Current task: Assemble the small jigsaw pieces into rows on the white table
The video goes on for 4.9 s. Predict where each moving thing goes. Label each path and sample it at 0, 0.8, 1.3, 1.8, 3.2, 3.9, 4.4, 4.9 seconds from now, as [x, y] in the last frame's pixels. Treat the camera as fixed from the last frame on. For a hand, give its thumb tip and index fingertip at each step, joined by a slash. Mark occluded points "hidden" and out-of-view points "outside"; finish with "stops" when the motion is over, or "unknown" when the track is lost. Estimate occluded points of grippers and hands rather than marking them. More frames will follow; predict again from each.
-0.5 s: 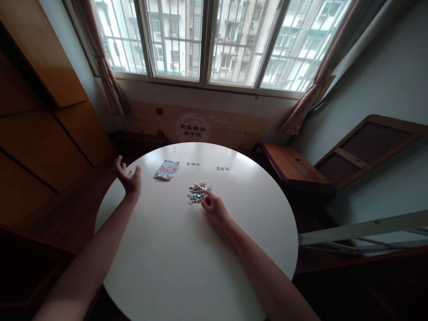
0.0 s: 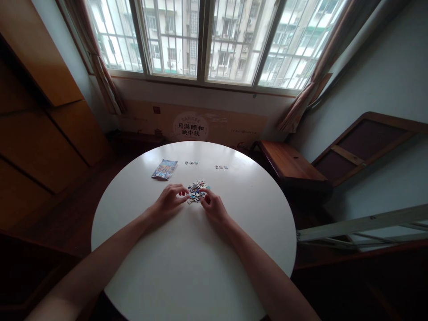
right hand: [202, 199]/[198, 192] [202, 199]/[199, 194] [196, 199]/[194, 197] [198, 195]/[198, 197] [197, 197]/[197, 196] [197, 198]/[198, 198] stops

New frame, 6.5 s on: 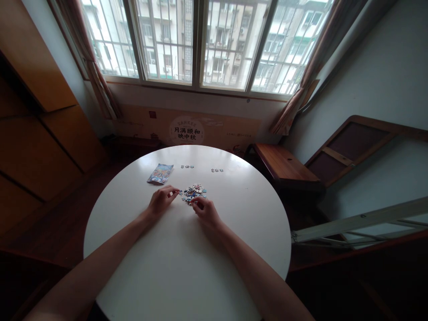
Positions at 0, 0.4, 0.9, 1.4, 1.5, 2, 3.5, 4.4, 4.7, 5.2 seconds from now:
left hand: [179, 193]/[180, 193] [175, 192]/[175, 192] [176, 194]/[176, 193] [173, 195]/[178, 194] [171, 194]/[178, 193] [172, 193]/[172, 193] [166, 186]/[171, 185] [177, 193]/[181, 192] [179, 186]/[185, 184] [190, 178]/[197, 173]

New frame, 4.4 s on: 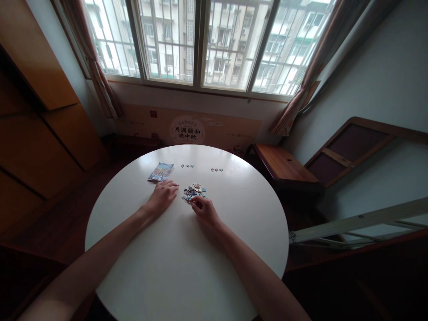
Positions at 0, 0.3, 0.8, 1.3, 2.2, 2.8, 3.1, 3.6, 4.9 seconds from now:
left hand: [177, 192]/[181, 190] [179, 185]/[185, 183] [190, 177]/[197, 172] [196, 176]/[199, 168] [203, 174]/[199, 168] [178, 168]/[177, 176] [172, 182]/[176, 176] [185, 194]/[186, 194] [182, 191]/[180, 190]
right hand: [192, 203]/[189, 204] [192, 204]/[189, 204] [192, 204]/[189, 204] [193, 205]/[188, 205] [193, 204]/[189, 205] [192, 205]/[189, 205] [193, 204]/[189, 205] [196, 199]/[193, 199] [204, 198]/[203, 194]

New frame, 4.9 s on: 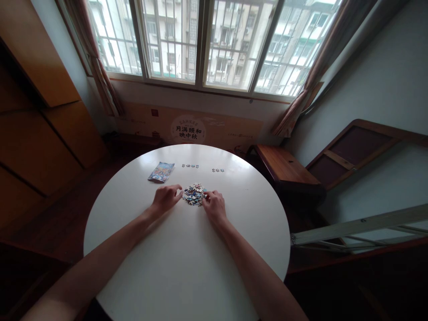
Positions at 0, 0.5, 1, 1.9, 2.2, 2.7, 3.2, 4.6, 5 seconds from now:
left hand: [182, 191]/[181, 190] [164, 189]/[160, 192] [135, 166]/[124, 158] [184, 197]/[187, 197] [184, 197]/[187, 197] [187, 200]/[191, 197] [190, 201]/[194, 198] [190, 199]/[193, 199] [187, 193]/[188, 194]
right hand: [205, 198]/[204, 194] [204, 199]/[203, 194] [203, 198]/[202, 194] [206, 198]/[204, 196] [206, 198]/[203, 195] [194, 201]/[192, 200] [194, 200]/[195, 188] [196, 197]/[196, 193] [196, 197]/[194, 195]

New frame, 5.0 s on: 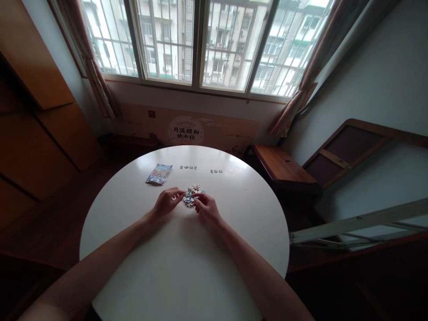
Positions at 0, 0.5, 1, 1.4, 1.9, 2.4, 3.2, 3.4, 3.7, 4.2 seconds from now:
left hand: [185, 195]/[186, 196] [185, 195]/[185, 197] [185, 196]/[186, 197] [186, 197]/[186, 197] [187, 199]/[185, 199] [189, 201]/[189, 196] [188, 200]/[189, 196] [188, 199]/[188, 195] [188, 201]/[190, 197] [190, 204]/[191, 200]

